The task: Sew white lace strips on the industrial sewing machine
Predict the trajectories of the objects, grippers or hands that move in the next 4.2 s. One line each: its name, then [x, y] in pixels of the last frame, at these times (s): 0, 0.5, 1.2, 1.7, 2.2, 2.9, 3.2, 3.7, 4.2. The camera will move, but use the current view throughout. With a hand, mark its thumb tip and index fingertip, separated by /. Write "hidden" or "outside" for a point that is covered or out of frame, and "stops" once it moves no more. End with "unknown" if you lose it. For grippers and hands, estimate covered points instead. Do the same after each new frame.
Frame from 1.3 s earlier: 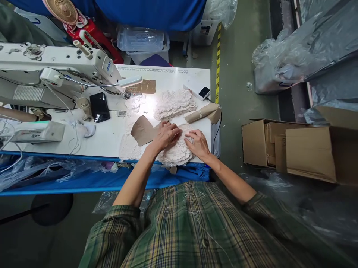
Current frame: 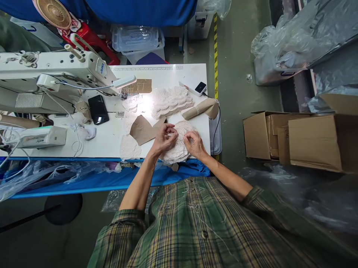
left hand: [178, 135]/[174, 128] [173, 139]/[172, 132] [170, 154]/[172, 151] [170, 150]/[171, 149] unknown
right hand: [185, 138]/[185, 142] [186, 137]/[185, 135] [182, 155]/[177, 150] [181, 152]/[178, 148] [180, 140]/[181, 144] [181, 140]/[182, 144] [181, 139]/[183, 144] [183, 138]/[184, 141] [176, 163]/[166, 156]

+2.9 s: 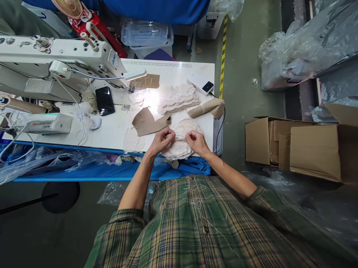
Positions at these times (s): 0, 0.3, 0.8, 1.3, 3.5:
stack of white lace pieces: [181, 139] [181, 140] [180, 140] [180, 139] [182, 155]
left hand: [176, 135]/[173, 138] [174, 135]/[173, 138] [166, 137]/[165, 131] [160, 154]/[161, 154] [180, 150]/[179, 150]
right hand: [185, 136]/[186, 141] [185, 136]/[186, 141] [188, 135]/[188, 138] [178, 159]/[169, 152] [177, 144]/[175, 139]

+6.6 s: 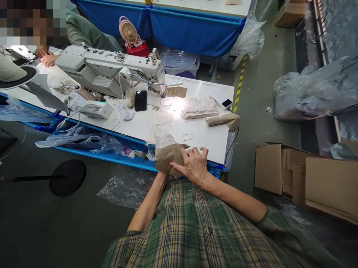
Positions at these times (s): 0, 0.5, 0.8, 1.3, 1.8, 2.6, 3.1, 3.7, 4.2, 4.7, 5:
stack of white lace pieces: [167, 149] [177, 162] [174, 163] [167, 170] [187, 171] [216, 188] [254, 193] [316, 202] [231, 208] [182, 199] [176, 214]
brown paper wrapper: [170, 159] [178, 162] [177, 163] [161, 161] [192, 172] [220, 200] [257, 207] [316, 218] [233, 208] [189, 198] [182, 212]
white elastic band: [188, 137] [188, 137] [188, 137] [189, 139] [219, 160] [245, 235] [275, 250] outside [238, 218] [192, 207] [182, 221]
left hand: [174, 149]/[177, 146] [168, 169]/[183, 158] [178, 168]/[178, 155] [156, 159]/[165, 153] [192, 170]/[188, 164] [210, 206]/[210, 189] unknown
right hand: [171, 162]/[182, 153] [175, 179]/[187, 148] [177, 180]/[181, 146] [191, 143]/[190, 145] [216, 154]/[212, 151] [216, 231]/[213, 204] unknown

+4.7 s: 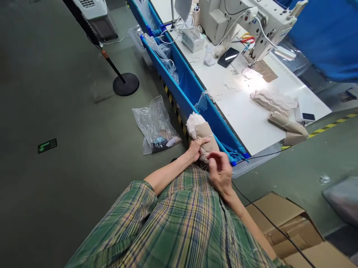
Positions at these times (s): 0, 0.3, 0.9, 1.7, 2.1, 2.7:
stack of white lace pieces: [201, 136] [188, 141] [146, 147] [159, 128] [159, 112] hidden
brown paper wrapper: [206, 139] [193, 143] [152, 147] [161, 127] [159, 115] hidden
white elastic band: [206, 144] [190, 145] [143, 149] [156, 124] [155, 110] hidden
clear plastic bag with colored scraps: [155, 127] [155, 127] [155, 127] [155, 127] [155, 127] [151, 117]
left hand: [212, 141]/[211, 140] [196, 145]/[195, 145] [154, 149]/[155, 146] [158, 128]/[161, 131] [152, 114]/[156, 117] [163, 120]/[162, 121]
right hand: [212, 159]/[215, 150] [184, 167]/[186, 158] [156, 164]/[161, 170] [159, 125]/[160, 130] [156, 116]/[161, 114] unknown

